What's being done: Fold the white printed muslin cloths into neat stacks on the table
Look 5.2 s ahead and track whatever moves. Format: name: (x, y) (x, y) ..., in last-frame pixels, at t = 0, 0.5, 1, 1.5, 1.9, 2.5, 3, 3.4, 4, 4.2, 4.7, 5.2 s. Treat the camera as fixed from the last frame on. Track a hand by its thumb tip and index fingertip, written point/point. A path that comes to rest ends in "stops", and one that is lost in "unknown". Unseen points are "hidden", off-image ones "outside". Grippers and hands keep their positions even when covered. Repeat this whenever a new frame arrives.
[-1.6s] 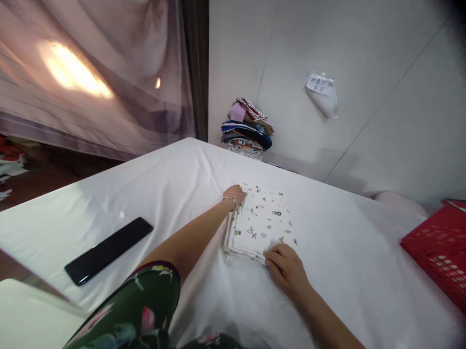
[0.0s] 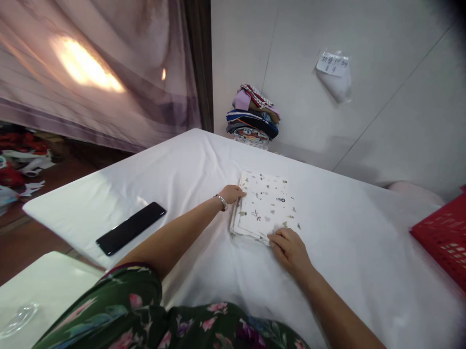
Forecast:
left hand: (247, 196)/(240, 198) (247, 213)/(235, 212) (243, 220)/(235, 222) (238, 220)/(234, 222) (248, 186)/(241, 188) (249, 175)/(240, 175) (244, 174)/(243, 177) (252, 204)/(251, 193) (233, 211)/(234, 210) (232, 220)/(232, 223) (238, 231)/(233, 234) (236, 229)/(234, 231)
right hand: (275, 243)/(268, 238) (273, 245)/(266, 237) (273, 246)/(265, 239) (281, 244)/(275, 243) (292, 208)/(290, 204) (286, 184)/(291, 185) (285, 184)/(290, 182) (293, 214)/(300, 205) (295, 221)/(298, 215) (286, 221)/(286, 212) (245, 232)/(242, 228) (243, 231)/(239, 230)

